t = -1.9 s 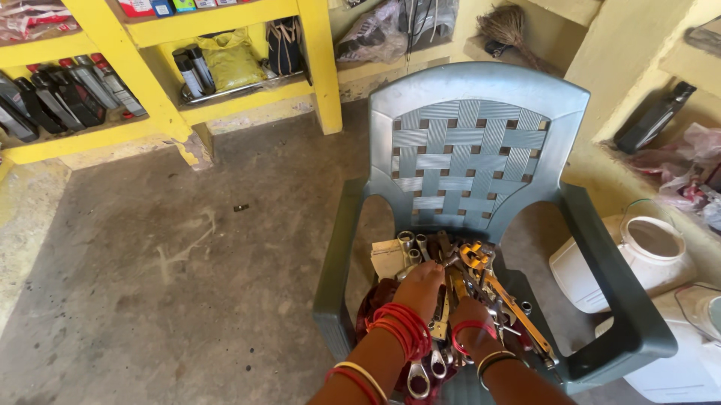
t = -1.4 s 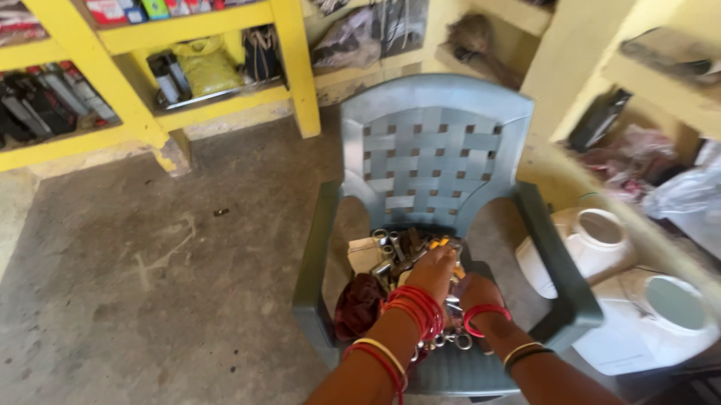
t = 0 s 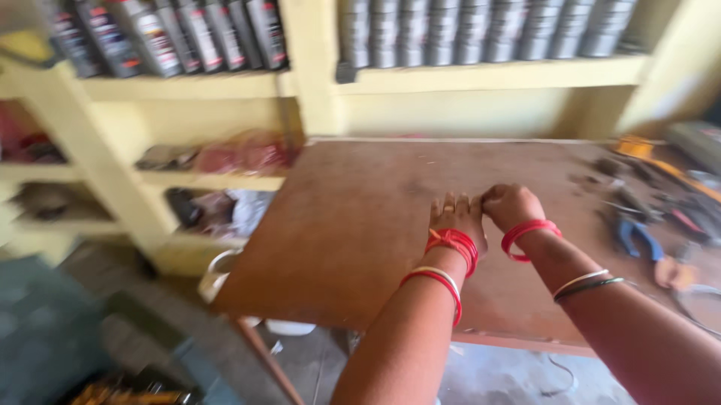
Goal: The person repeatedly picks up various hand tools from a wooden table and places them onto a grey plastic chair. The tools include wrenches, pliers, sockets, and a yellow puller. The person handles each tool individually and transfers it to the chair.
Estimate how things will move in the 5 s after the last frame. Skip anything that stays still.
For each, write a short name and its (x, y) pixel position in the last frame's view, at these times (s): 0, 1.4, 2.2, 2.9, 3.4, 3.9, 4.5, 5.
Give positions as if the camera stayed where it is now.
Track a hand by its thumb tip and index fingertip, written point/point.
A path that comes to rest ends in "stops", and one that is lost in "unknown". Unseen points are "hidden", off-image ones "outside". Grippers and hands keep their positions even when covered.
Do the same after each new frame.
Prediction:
orange-handled pliers: (674, 270) (674, 270) (594, 276) (524, 255) (455, 200) (286, 174) (134, 285) (102, 404)
left hand: (475, 230)/(473, 193) (572, 286)/(568, 251) (546, 275)/(536, 248) (507, 271)/(493, 256) (462, 211)/(444, 214) (308, 175)/(319, 176) (152, 286)/(164, 292) outside
right hand: (482, 199)/(481, 198) (575, 261)/(609, 251) (597, 275)/(588, 261) (528, 247)/(520, 234) (475, 216)/(469, 207) (314, 201)/(319, 192) (160, 293)/(157, 288) outside/(116, 404)

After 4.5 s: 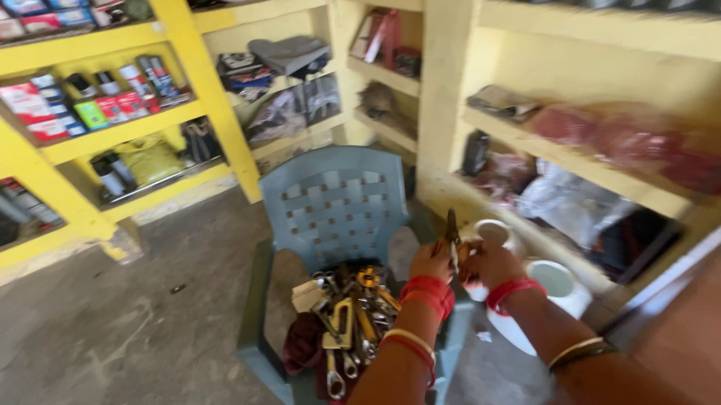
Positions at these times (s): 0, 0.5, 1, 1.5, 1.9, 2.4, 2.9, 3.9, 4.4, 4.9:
orange-handled pliers: (453, 242) (355, 301) (350, 306) (340, 317) (340, 317) (340, 317) hidden hidden hidden hidden
left hand: (448, 243)/(452, 254) (359, 310)/(362, 314) (357, 327)/(355, 318) (373, 308)/(360, 290) (446, 242)/(443, 210) (679, 216)/(706, 165) outside unknown
right hand: (462, 260)/(459, 251) (364, 316)/(360, 307) (353, 324)/(345, 316) (378, 300)/(369, 289) (459, 244)/(457, 224) outside/(719, 186) outside unknown

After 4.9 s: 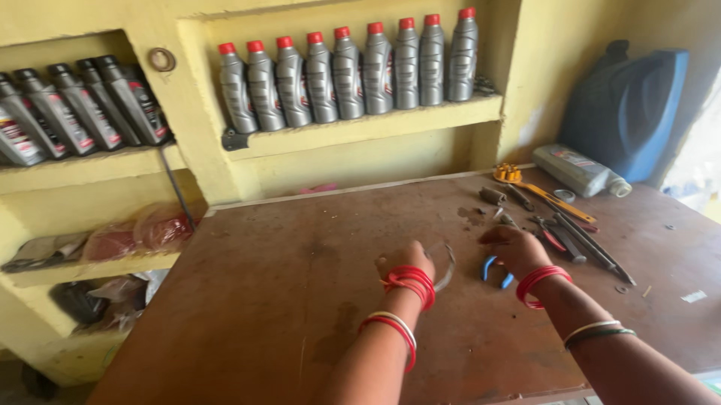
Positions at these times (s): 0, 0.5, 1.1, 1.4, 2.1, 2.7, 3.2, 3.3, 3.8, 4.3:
coiled steel cable: (442, 268) (403, 216) (341, 226) (292, 247) (70, 350) outside outside outside outside hidden
left hand: (422, 258)/(419, 258) (400, 224)/(398, 227) (335, 226)/(338, 229) (289, 245)/(293, 249) (100, 344)/(116, 345) outside outside outside outside outside
right hand: (490, 252)/(482, 242) (456, 232)/(452, 228) (373, 232)/(369, 229) (334, 240)/(329, 237) (156, 297)/(156, 291) outside outside outside outside outside

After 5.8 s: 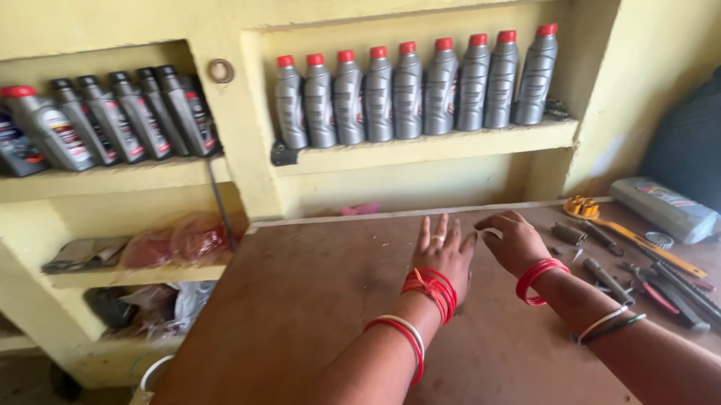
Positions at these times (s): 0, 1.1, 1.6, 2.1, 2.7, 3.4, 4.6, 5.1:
dark cylindrical socket: (568, 234) (560, 229) (541, 233) (471, 217) (361, 261) (136, 385) outside outside
left hand: (466, 269)/(471, 230) (495, 245)/(499, 218) (493, 241)/(494, 212) (461, 206)/(458, 210) (348, 245)/(369, 256) (123, 365)/(185, 352) outside outside
right hand: (486, 234)/(480, 226) (546, 241)/(544, 229) (536, 243)/(537, 232) (466, 225)/(465, 211) (351, 274)/(350, 245) outside/(123, 372) outside outside

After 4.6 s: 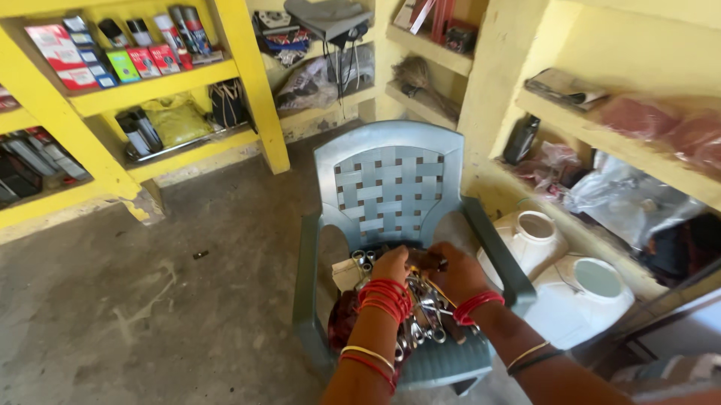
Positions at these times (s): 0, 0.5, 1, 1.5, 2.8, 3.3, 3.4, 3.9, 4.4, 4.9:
dark cylindrical socket: (426, 260) (400, 290) (381, 293) (383, 290) hidden hidden hidden hidden hidden hidden
left hand: (404, 250)/(407, 251) (378, 270)/(387, 283) (360, 278)/(373, 289) (364, 272)/(375, 292) (638, 277)/(657, 217) outside unknown
right hand: (427, 274)/(432, 251) (399, 293)/(402, 282) (384, 299)/(387, 286) (383, 309)/(384, 298) (666, 240)/(678, 218) outside unknown

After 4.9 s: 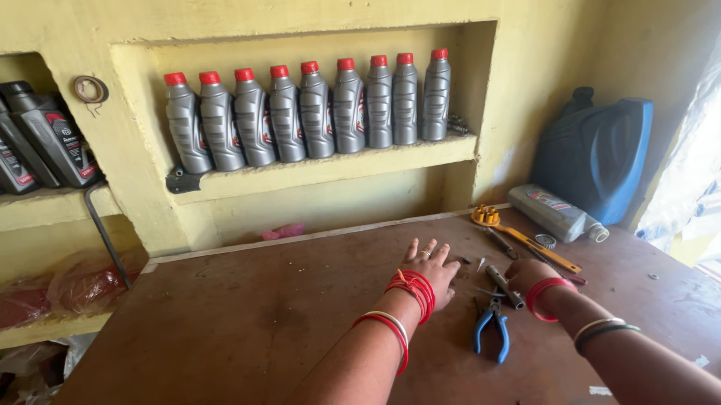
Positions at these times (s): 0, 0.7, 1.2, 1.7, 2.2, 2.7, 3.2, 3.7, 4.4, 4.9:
tubular socket spanner with crossbar: (505, 287) (487, 261) (421, 227) (339, 259) (162, 337) outside outside outside outside hidden
left hand: (452, 292)/(456, 264) (463, 290)/(450, 271) (433, 223)/(444, 239) (327, 237)/(345, 246) (142, 324)/(199, 315) outside outside outside outside outside
right hand: (512, 286)/(507, 275) (482, 260)/(494, 261) (430, 222)/(424, 222) (339, 252)/(332, 237) (164, 355)/(171, 323) outside outside outside outside outside

